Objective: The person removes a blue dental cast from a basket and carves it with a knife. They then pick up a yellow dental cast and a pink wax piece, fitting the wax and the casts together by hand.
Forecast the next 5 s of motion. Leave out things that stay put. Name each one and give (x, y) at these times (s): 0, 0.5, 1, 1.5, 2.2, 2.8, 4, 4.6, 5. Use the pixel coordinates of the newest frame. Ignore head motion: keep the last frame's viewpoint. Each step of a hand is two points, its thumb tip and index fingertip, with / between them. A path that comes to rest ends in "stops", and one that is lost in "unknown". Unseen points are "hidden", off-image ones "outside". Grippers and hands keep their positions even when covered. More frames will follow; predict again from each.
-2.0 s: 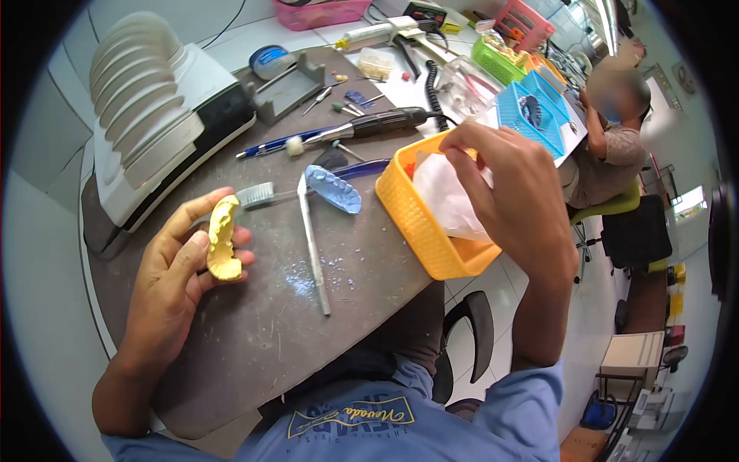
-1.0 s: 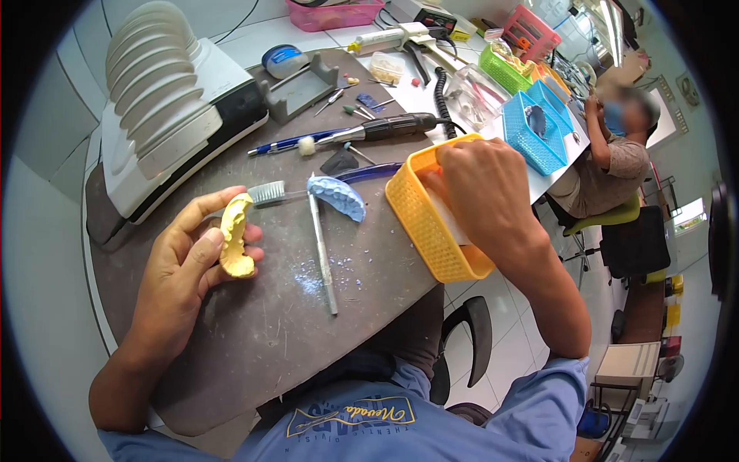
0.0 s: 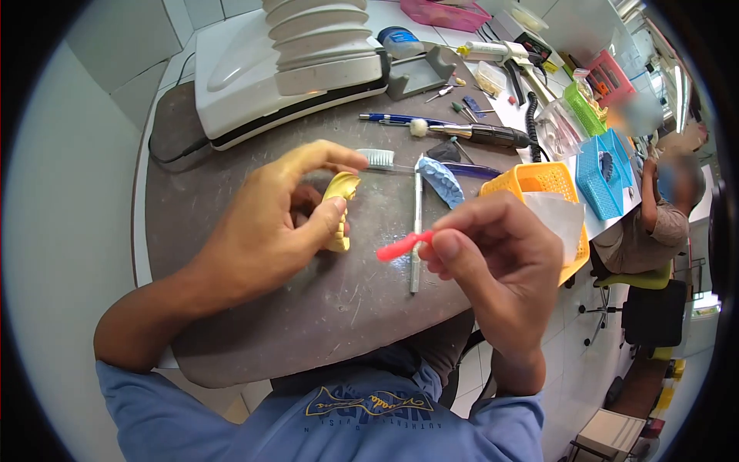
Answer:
yellow dental cast: (339, 210) (328, 203) (316, 195) (304, 188) (304, 188) (307, 207) (357, 272) (394, 172) (394, 176)
blue dental cast: (440, 181) (440, 181) (438, 185) (413, 183) (383, 191) hidden (369, 183) stops
pink wax piece: (405, 245) (377, 218) (359, 183) (356, 182) (322, 136) (304, 121) (326, 143) (341, 169) (354, 185)
left hand: (347, 200)/(362, 165) (366, 212)/(377, 202) (348, 183)/(360, 174) (350, 185)/(361, 168) (319, 142)/(325, 124) (295, 120)/(314, 113) (331, 167)/(336, 124) (331, 159)/(343, 143) (346, 181)/(356, 157)
right hand: (435, 242)/(440, 229) (401, 206)/(410, 191) (434, 192)/(447, 166) (402, 191)/(403, 151) (388, 214)/(394, 176) (345, 195)/(336, 177) (373, 294)/(370, 275) (408, 192)/(410, 160) (416, 193)/(408, 136)

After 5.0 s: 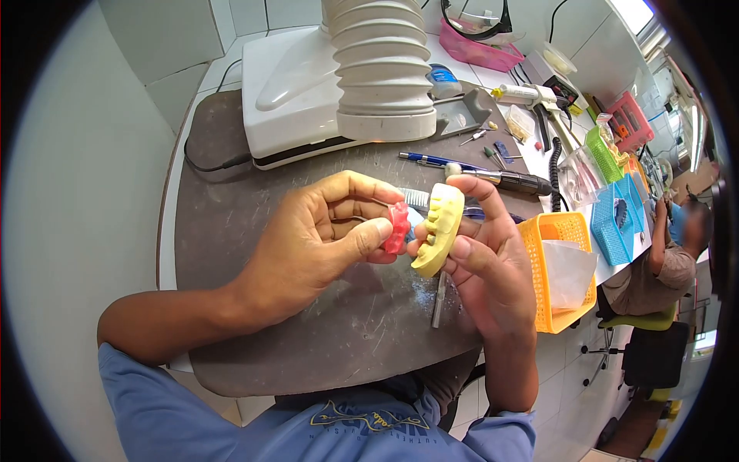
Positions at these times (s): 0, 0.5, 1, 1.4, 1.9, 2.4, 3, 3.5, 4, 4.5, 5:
yellow dental cast: (439, 229) (419, 225) (412, 228) (420, 224) (421, 223) (421, 223) (423, 224) (422, 225) (428, 223) (432, 227) (418, 229)
left hand: (392, 224)/(399, 200) (394, 230)/(400, 201) (392, 233)/(393, 218) (393, 228)/(400, 209) (391, 223)/(398, 201) (395, 234)/(395, 208) (398, 241)/(401, 214) (395, 243)/(396, 217) (393, 237)/(389, 226) (394, 238)/(399, 205) (390, 233)/(395, 205)
right hand: (454, 243)/(447, 185) (416, 257)/(436, 180) (412, 259)/(435, 184) (416, 250)/(443, 185) (415, 251)/(451, 189) (412, 255)/(449, 190) (424, 246)/(451, 187) (421, 249)/(447, 190) (425, 246)/(454, 189) (434, 244)/(451, 190) (418, 254)/(440, 195)

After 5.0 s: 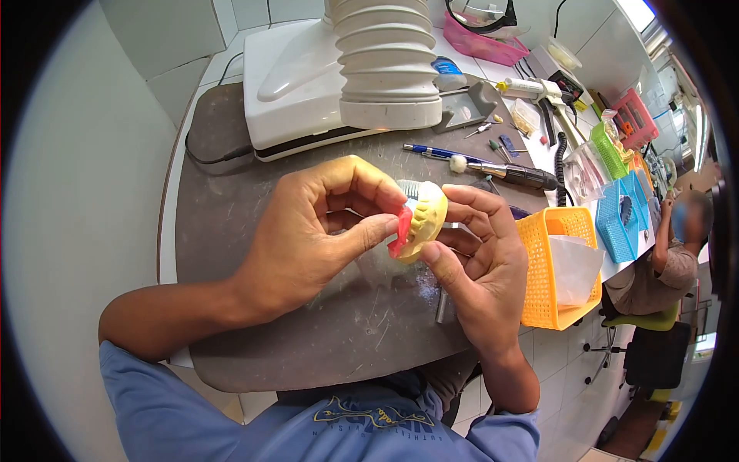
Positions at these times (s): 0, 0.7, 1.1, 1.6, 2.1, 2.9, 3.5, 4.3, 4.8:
pink wax piece: (401, 231) (404, 221) (398, 212) (401, 218) stops
left hand: (395, 225)/(399, 196) (400, 229)/(400, 205) (395, 209)/(396, 190) (400, 216)/(398, 199) (403, 222)/(398, 199) (398, 231)/(391, 214) (400, 226)/(397, 219) (394, 231)/(394, 219) (396, 236)/(398, 220)
right hand: (423, 246)/(446, 186) (423, 245)/(455, 186) (417, 253)/(447, 194) (421, 253)/(453, 192) (416, 253)/(450, 193) (418, 252)/(452, 197) (415, 256)/(451, 195) (410, 255)/(437, 204) (413, 252)/(445, 192)

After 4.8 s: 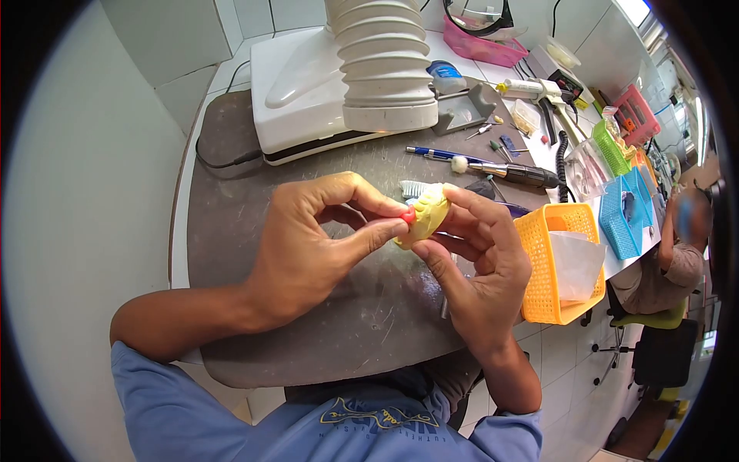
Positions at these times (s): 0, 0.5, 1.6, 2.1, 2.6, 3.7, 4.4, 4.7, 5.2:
yellow dental cast: (426, 215) (427, 225) (388, 180) (398, 196) (400, 199) (401, 204) (396, 199) stops
blue dental cast: hidden hidden (450, 193) (440, 199) (436, 201) (433, 210) (429, 212) (424, 215) (421, 217)
pink wax piece: (408, 216) (432, 229) (407, 192) (415, 209) (416, 210) (417, 217) (410, 216) (408, 216) (404, 220)
left hand: (398, 232)/(400, 217) (415, 261)/(403, 204) (384, 187)/(395, 162) (398, 203)/(406, 178) (400, 209)/(407, 181) (400, 218)/(404, 187) (403, 222)/(403, 169) (403, 232)/(401, 174) (406, 231)/(402, 174)
right hand: (415, 248)/(444, 189) (430, 245)/(462, 182) (441, 229)/(470, 177) (436, 228)/(456, 178) (431, 237)/(450, 186) (442, 238)/(447, 200) (430, 248)/(446, 200) (427, 243)/(438, 204) (424, 250)/(437, 207)

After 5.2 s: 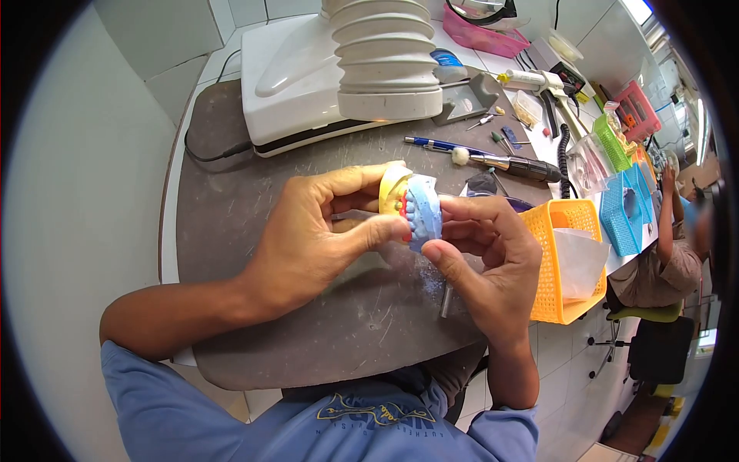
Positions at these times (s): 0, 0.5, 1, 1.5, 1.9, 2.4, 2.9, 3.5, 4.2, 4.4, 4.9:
yellow dental cast: (393, 196) (372, 211) (373, 199) (373, 186) (373, 176) stops
blue dental cast: (423, 213) (436, 211) (425, 214) (426, 212) (421, 215) (421, 217) (421, 216) (424, 217) (442, 230) (437, 229) (439, 239)
pink wax piece: (404, 216) (420, 213) (399, 216) (403, 215) (402, 221) (400, 221) (402, 220) (405, 223) (413, 242) (414, 246) (410, 258)
left hand: (406, 228)/(402, 167) (376, 201)/(392, 157) (399, 220)/(402, 199) (399, 218)/(400, 196) (397, 219)/(399, 203) (394, 220)/(394, 206) (395, 219)/(397, 202) (397, 221)/(397, 207) (403, 234)/(408, 207) (404, 235)/(406, 214) (412, 240)/(411, 230)
right hand: (426, 248)/(439, 203) (440, 233)/(451, 184) (425, 247)/(443, 198) (422, 250)/(444, 200) (420, 253)/(439, 202) (422, 251)/(439, 205) (419, 253)/(442, 202) (422, 255)/(447, 194) (429, 267)/(448, 202) (431, 265)/(439, 204) (431, 271)/(445, 216)

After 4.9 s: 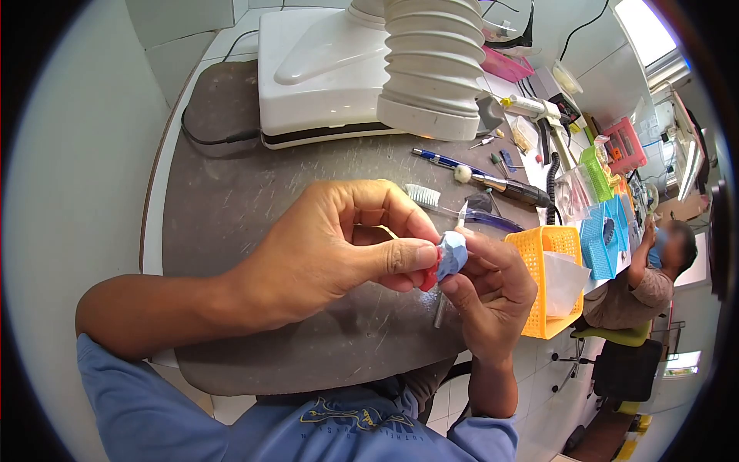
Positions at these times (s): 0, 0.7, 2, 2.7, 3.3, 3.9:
blue dental cast: (450, 255) (449, 282) (443, 255) (443, 243) (440, 245) (454, 258)
pink wax piece: (430, 273) (423, 302) (438, 265) (425, 246) (422, 245) (440, 254)
left hand: (436, 256)/(430, 245) (433, 282)/(423, 269) (431, 259)/(429, 236) (420, 253)/(416, 235) (411, 258)/(408, 247) (413, 274)/(436, 253)
right hand: (439, 284)/(460, 234) (432, 318)/(458, 262) (448, 275)/(448, 217) (434, 273)/(462, 210) (421, 284)/(460, 224) (425, 297)/(476, 234)

